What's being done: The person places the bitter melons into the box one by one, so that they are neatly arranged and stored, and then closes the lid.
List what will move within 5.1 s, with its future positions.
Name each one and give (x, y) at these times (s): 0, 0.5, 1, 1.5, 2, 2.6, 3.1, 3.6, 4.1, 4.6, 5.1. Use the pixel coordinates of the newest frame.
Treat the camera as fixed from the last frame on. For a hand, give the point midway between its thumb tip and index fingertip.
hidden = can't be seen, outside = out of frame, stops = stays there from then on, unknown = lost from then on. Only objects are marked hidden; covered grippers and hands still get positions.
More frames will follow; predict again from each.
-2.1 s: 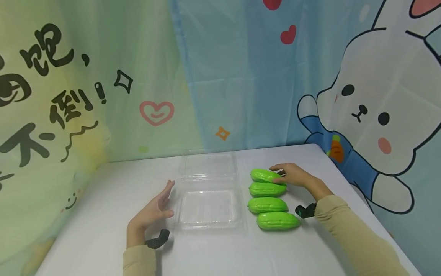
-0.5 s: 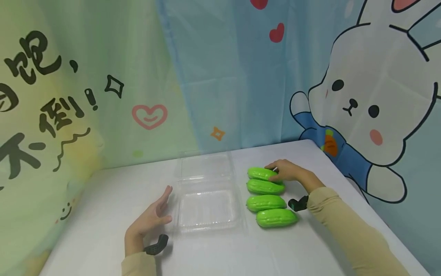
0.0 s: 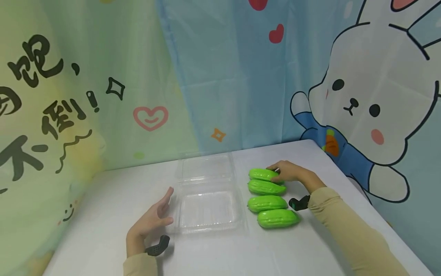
green bitter melon: (265, 175) (265, 175) (264, 175) (265, 175) (264, 175) (264, 175) (265, 174) (267, 171) (270, 169) (271, 167) (272, 165)
right hand: (272, 174) (273, 173) (272, 174) (272, 174) (272, 174) (273, 174) (273, 172) (274, 170) (277, 169) (276, 164) (276, 161)

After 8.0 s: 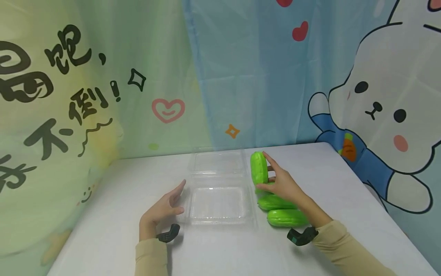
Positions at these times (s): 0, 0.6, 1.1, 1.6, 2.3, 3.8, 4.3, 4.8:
green bitter melon: (259, 171) (244, 178) (228, 184) (219, 187) (209, 191) (201, 196) (199, 197) (197, 198)
right hand: (263, 168) (248, 173) (234, 179) (225, 182) (217, 185) (208, 189) (204, 192) (204, 192)

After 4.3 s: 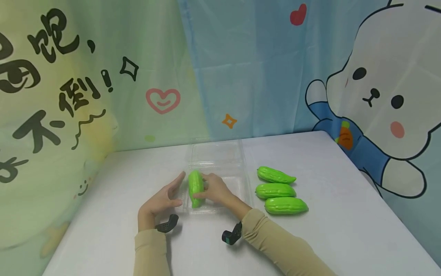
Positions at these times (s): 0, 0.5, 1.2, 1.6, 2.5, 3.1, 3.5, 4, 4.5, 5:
right hand: (202, 183) (202, 183) (201, 185) (200, 186) (200, 189) (208, 182) (227, 180) (254, 179) (279, 175) (288, 172)

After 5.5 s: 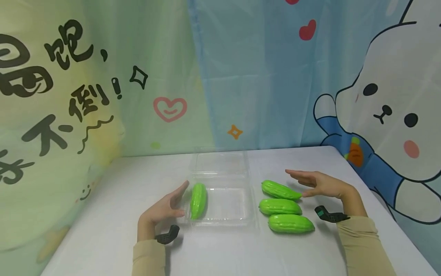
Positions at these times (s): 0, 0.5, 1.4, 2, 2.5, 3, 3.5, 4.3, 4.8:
right hand: (296, 181) (289, 183) (281, 188) (283, 186) (282, 182) (278, 186) (279, 185) stops

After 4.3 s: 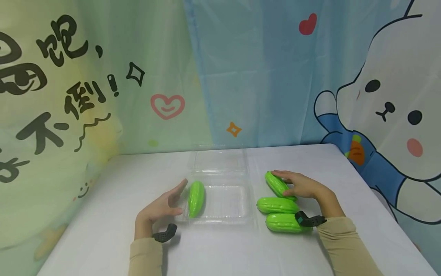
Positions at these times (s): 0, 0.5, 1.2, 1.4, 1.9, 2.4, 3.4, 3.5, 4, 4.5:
green bitter melon: (279, 186) (278, 185) (277, 185) (277, 185) (276, 184) (276, 184) (279, 177) (278, 177) (272, 177) (268, 176)
right hand: (280, 182) (280, 182) (279, 181) (278, 180) (279, 181) (278, 180) (282, 172) (281, 172) (275, 171) (272, 171)

